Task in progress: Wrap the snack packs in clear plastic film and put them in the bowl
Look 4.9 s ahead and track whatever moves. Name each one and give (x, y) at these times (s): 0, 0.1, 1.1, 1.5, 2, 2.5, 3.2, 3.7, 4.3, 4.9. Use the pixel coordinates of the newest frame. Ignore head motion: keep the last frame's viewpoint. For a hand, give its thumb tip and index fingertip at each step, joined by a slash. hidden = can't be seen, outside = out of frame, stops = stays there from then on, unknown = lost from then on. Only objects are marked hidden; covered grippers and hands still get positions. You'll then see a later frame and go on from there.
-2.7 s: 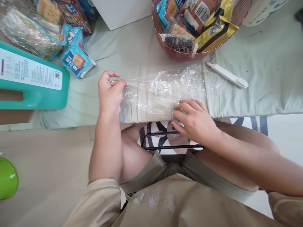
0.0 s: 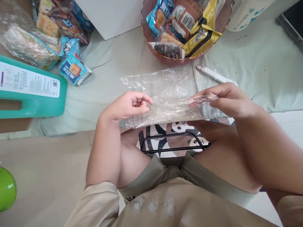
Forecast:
clear plastic film sheet: (168, 101) (166, 98) (166, 84) (168, 86) (167, 87) (169, 86) (167, 85) (157, 88) (161, 89) (162, 97)
left hand: (151, 113)/(152, 108) (147, 110)/(142, 111) (139, 74)/(129, 62) (140, 76)/(129, 63) (130, 70)/(128, 64) (133, 65)/(132, 60) (138, 69)/(131, 58) (125, 68)/(115, 58) (156, 89)/(159, 75) (154, 92)/(160, 79)
right hand: (198, 105)/(208, 109) (194, 102)/(213, 106) (199, 88)/(193, 86) (201, 90)/(199, 84) (204, 80)/(201, 86) unknown

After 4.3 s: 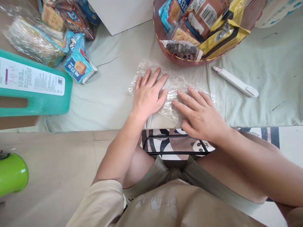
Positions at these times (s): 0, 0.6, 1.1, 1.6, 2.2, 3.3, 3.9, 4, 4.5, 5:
clear plastic film sheet: (169, 91) (170, 100) (167, 93) (157, 89) (169, 92) (165, 100) (168, 95) (168, 96) stops
left hand: (165, 91)/(169, 76) (162, 94)/(169, 80) (160, 105)/(160, 99) (146, 105)/(154, 103) (151, 103)/(154, 99) (145, 97)/(145, 88) (168, 106)/(171, 92) (166, 105)/(168, 89) (166, 107)/(163, 87) (168, 112)/(163, 88)
right hand: (181, 120)/(172, 104) (195, 126)/(176, 122) (183, 116)/(182, 118) (178, 135)/(169, 100) (181, 101)/(178, 102) (183, 97)/(184, 82) (170, 111)/(165, 89) (170, 109)/(167, 89) (172, 107)/(171, 87) (172, 108)/(173, 87)

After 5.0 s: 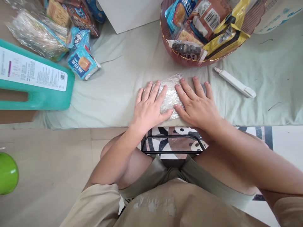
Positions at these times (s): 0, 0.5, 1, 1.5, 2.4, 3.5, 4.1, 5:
clear plastic film sheet: (170, 96) (170, 97) (170, 99) (166, 88) (172, 96) (174, 98) stops
left hand: (170, 110)/(166, 87) (169, 118)/(170, 91) (158, 105)/(161, 100) (153, 101)/(156, 95) (156, 107)/(158, 108) (159, 99)/(159, 102) (157, 96)/(157, 92) (160, 98)/(155, 101)
right hand: (175, 106)/(175, 86) (174, 106)/(176, 86) (181, 108)/(174, 94) (176, 107)/(175, 108) (180, 110)/(180, 110) (190, 96)/(189, 94) (190, 96)/(190, 84) (178, 114)/(172, 110)

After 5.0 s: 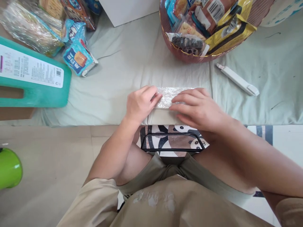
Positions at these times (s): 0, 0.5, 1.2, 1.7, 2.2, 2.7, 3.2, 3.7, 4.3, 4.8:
clear plastic film sheet: (172, 97) (175, 99) (173, 96) (169, 93) (176, 94) (181, 92) (183, 96) (187, 102) (187, 94) (189, 93)
left hand: (159, 95)/(154, 98) (158, 95)/(153, 99) (169, 101)/(171, 103) (168, 96)/(170, 99) (175, 97)/(176, 101) (175, 95)/(177, 99) (180, 87)/(174, 91) (185, 93)/(180, 92) (181, 98)/(177, 83) (191, 101)/(185, 89)
right hand: (177, 113)/(171, 108) (195, 107)/(190, 108) (191, 100)/(188, 95) (182, 102)/(180, 97) (181, 103)/(181, 96) (196, 93)/(198, 81) (181, 109)/(183, 107) (196, 92)/(190, 94) (183, 99)/(189, 96) (191, 87)/(195, 98)

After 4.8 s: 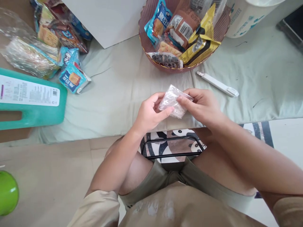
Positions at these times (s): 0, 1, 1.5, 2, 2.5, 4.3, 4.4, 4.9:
clear plastic film sheet: (174, 102) outside outside (265, 4) hidden hidden hidden hidden
blue snack pack in clear film: (74, 78) (74, 78) hidden hidden hidden (73, 76) (75, 78) (110, 81)
left hand: (176, 108)/(171, 97) outside outside (249, 0)/(251, 7) (236, 20)/(239, 25) (104, 82)/(95, 73) (100, 83)/(86, 74) (130, 92)/(122, 83)
right hand: (174, 97)/(181, 105) (283, 28)/(269, 42) (293, 20)/(277, 38) (288, 25)/(277, 38) (295, 18)/(281, 38) (166, 85)/(166, 94) (158, 88)/(160, 96) (152, 90)/(156, 98)

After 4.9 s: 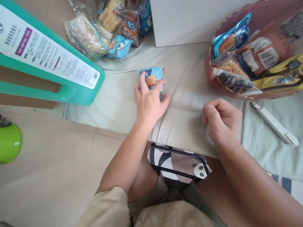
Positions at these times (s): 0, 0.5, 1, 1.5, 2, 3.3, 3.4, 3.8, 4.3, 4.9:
blue snack pack in clear film: (152, 79) (211, 110) (243, 136) (244, 134) (231, 110) (217, 102) (228, 109) (225, 118) stops
white utility knife: (276, 124) (276, 124) (265, 117) (292, 125) hidden (258, 123) (252, 121) (278, 115) (290, 127) (290, 127)
left hand: (168, 96)/(165, 85) (199, 108)/(194, 91) (240, 150)/(244, 108) (246, 139)/(231, 101) (233, 131)/(224, 98) (224, 124)/(201, 87) (232, 128)/(209, 96) (224, 131)/(219, 105) (211, 104)/(199, 103) (184, 102)/(181, 98)
right hand: (204, 106)/(204, 116) (270, 119)/(265, 129) (263, 121)/(271, 121) (245, 129)/(256, 131) unknown

